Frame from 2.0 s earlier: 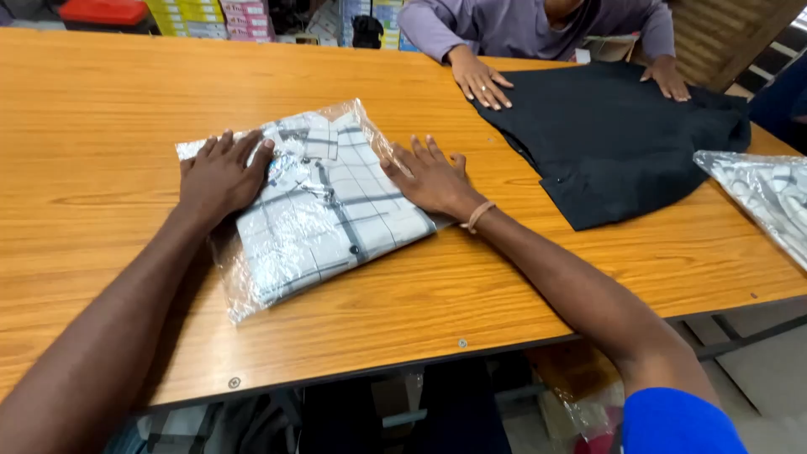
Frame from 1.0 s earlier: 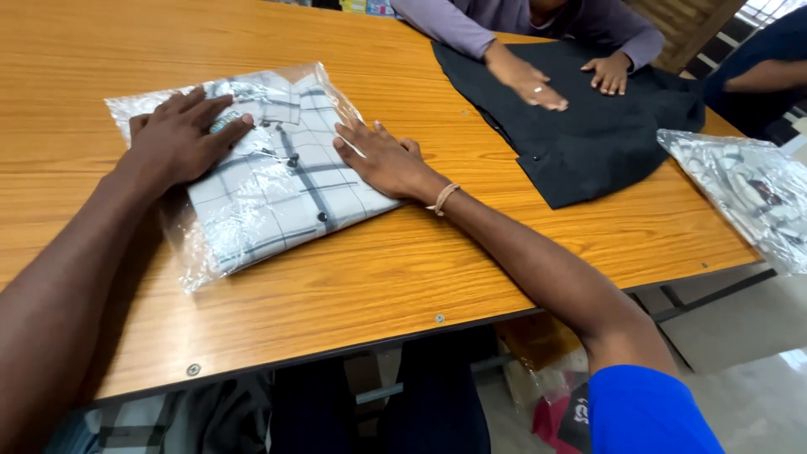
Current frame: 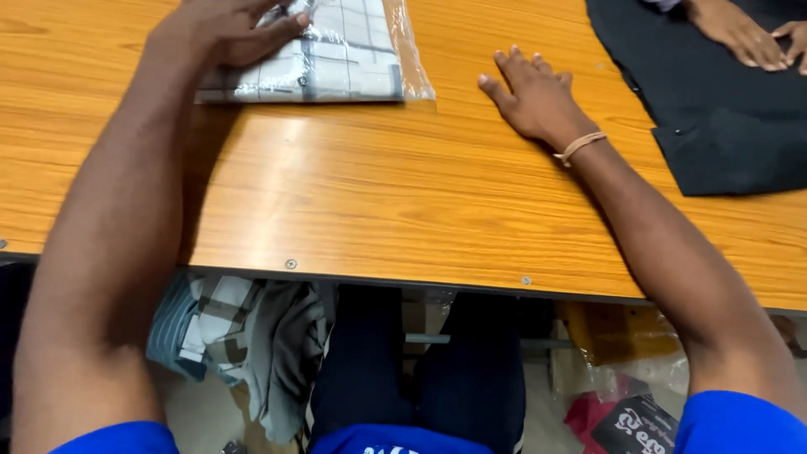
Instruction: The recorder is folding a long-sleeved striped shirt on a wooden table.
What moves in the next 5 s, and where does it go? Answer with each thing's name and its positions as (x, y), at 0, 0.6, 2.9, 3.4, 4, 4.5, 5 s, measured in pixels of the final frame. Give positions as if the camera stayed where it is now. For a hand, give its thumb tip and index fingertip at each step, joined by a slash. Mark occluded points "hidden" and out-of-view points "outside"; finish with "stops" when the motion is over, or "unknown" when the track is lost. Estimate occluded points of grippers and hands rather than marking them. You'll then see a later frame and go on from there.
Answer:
white checked shirt in clear plastic bag: (322, 44) (299, 37) hidden hidden (597, 355) stops
olive and white plaid shirt: (221, 322) (221, 322) (221, 322) (221, 322) (221, 322) (141, 367) (259, 386)
left hand: (313, 25)/(297, 8) (353, 70)/(343, 23) outside (299, 394)/(298, 367) (204, 290)/(184, 287) (50, 370)/(49, 386) (271, 449)/(272, 416)

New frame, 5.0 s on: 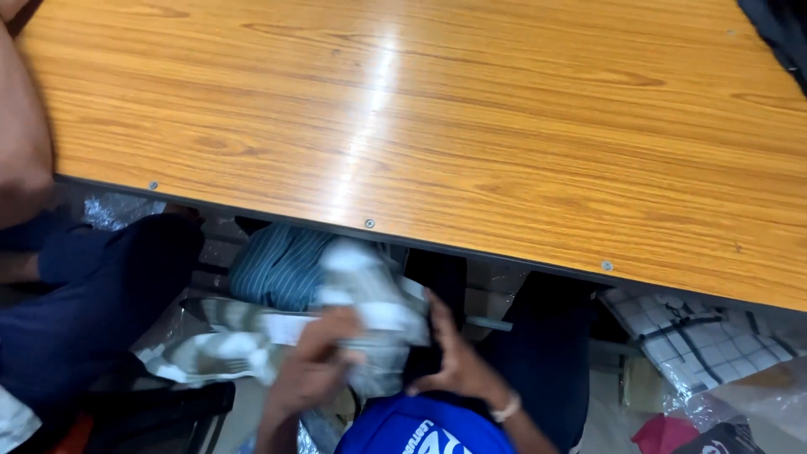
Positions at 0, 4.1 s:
olive and white plaid shirt: (353, 315) (292, 298)
teal striped long-sleeved shirt: (277, 267) (514, 118)
left hand: (354, 380)/(357, 351) outside
right hand: (412, 363)/(421, 307) outside

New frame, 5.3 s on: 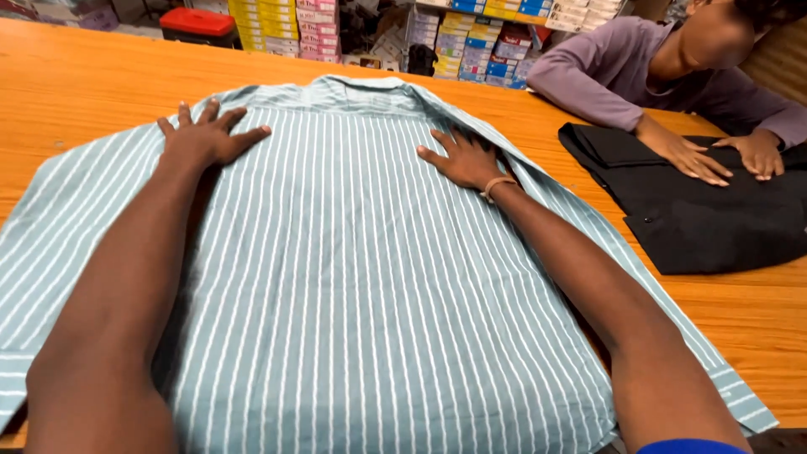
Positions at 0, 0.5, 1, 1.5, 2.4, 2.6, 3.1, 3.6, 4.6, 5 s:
teal striped long-sleeved shirt: (366, 265) (345, 255) (343, 247) (348, 247) (356, 228) stops
left hand: (268, 134)/(241, 106) (260, 133)/(233, 106) (265, 131)/(242, 106) (249, 126)/(236, 116) (380, 257)/(379, 214) (380, 256)/(377, 213) (394, 266)/(386, 222) (396, 269)/(391, 221) (432, 376)/(471, 330) (428, 377)/(471, 330)
right hand: (419, 153)/(433, 131) (412, 151)/(428, 128) (411, 148)/(425, 126) (410, 144)/(424, 121) (409, 140)/(426, 126) (411, 140)/(428, 126) (421, 136)/(437, 123) stops

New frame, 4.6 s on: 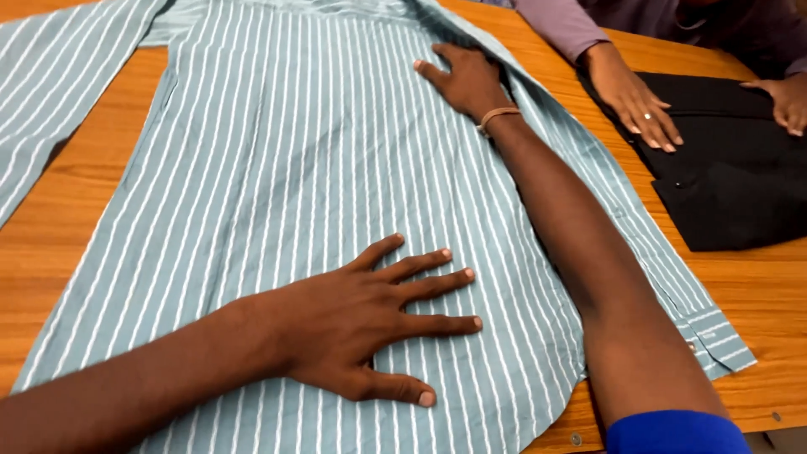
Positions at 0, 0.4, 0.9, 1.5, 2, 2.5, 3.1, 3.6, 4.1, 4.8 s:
teal striped long-sleeved shirt: (334, 177) (334, 177) (334, 177) (329, 185) (330, 187) (326, 173) (328, 193) (338, 204) (328, 224) (336, 212)
left hand: (429, 399)/(476, 327) (424, 400)/(477, 327) (440, 406)/(484, 332) (400, 419)/(453, 339) (407, 420)/(460, 336) (416, 411)/(466, 338) (420, 409)/(470, 334) (422, 409)/(472, 331) (372, 117)/(377, 47) outside
right hand: (417, 67)/(435, 48) (420, 63)/(438, 45) (416, 62)/(435, 42) (428, 62)/(435, 46) (441, 68)/(450, 52) (467, 57)/(483, 47) (560, 155)/(593, 131) (658, 224)/(680, 221) (526, 95)/(473, 87) (498, 202)/(497, 163)

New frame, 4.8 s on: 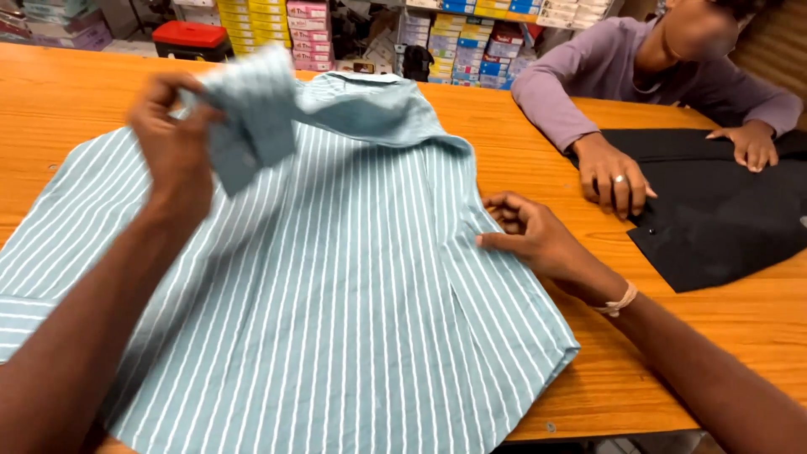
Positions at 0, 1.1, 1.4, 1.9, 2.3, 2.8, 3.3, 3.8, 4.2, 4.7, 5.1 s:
teal striped long-sleeved shirt: (347, 252) (305, 260) (309, 225) stops
left hand: (213, 104)/(200, 89) (279, 201)/(277, 173) (334, 178)/(321, 161) (371, 127)/(352, 106) (378, 126)/(368, 101) (422, 134)/(411, 112) (430, 134)/(420, 114) (435, 319)/(442, 264) (447, 371)/(426, 323) (451, 420)/(453, 328) (454, 418)/(456, 329)
right hand: (479, 243)/(478, 212) (422, 400)/(385, 369) (415, 404)/(379, 367) (418, 384)/(382, 352) (416, 377)/(382, 350) (425, 410)/(393, 394) unknown

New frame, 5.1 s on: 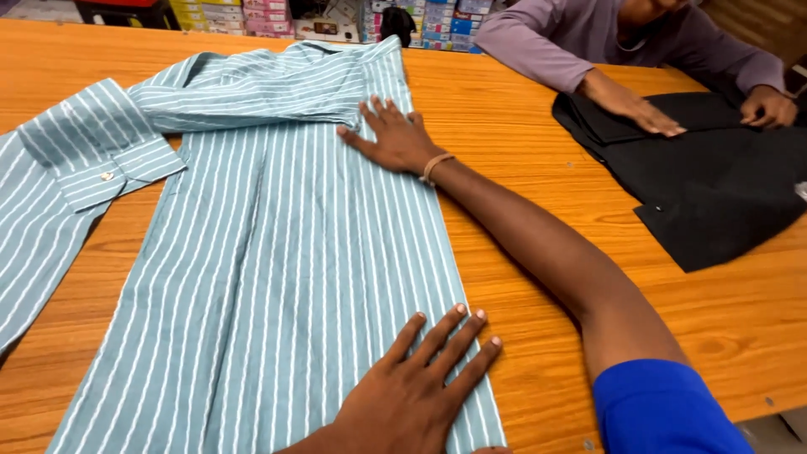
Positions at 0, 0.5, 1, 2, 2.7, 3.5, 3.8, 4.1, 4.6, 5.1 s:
left hand: (498, 442)/(486, 337) (479, 419)/(494, 342) (483, 404)/(497, 337) (476, 364)/(492, 323) (491, 407)/(512, 351) (490, 385)/(507, 338) (490, 384)/(506, 332) (495, 415)/(515, 354) (504, 445)/(541, 388) (501, 449)/(541, 403)
right hand: (341, 137)/(361, 102) (350, 104)/(370, 73) (356, 157)/(367, 114) (358, 74)/(380, 39) (363, 224)/(381, 159) (352, 97)/(382, 65) (351, 92)/(377, 59) (344, 131)/(358, 103) (351, 148)/(377, 116) (348, 109)/(368, 85)

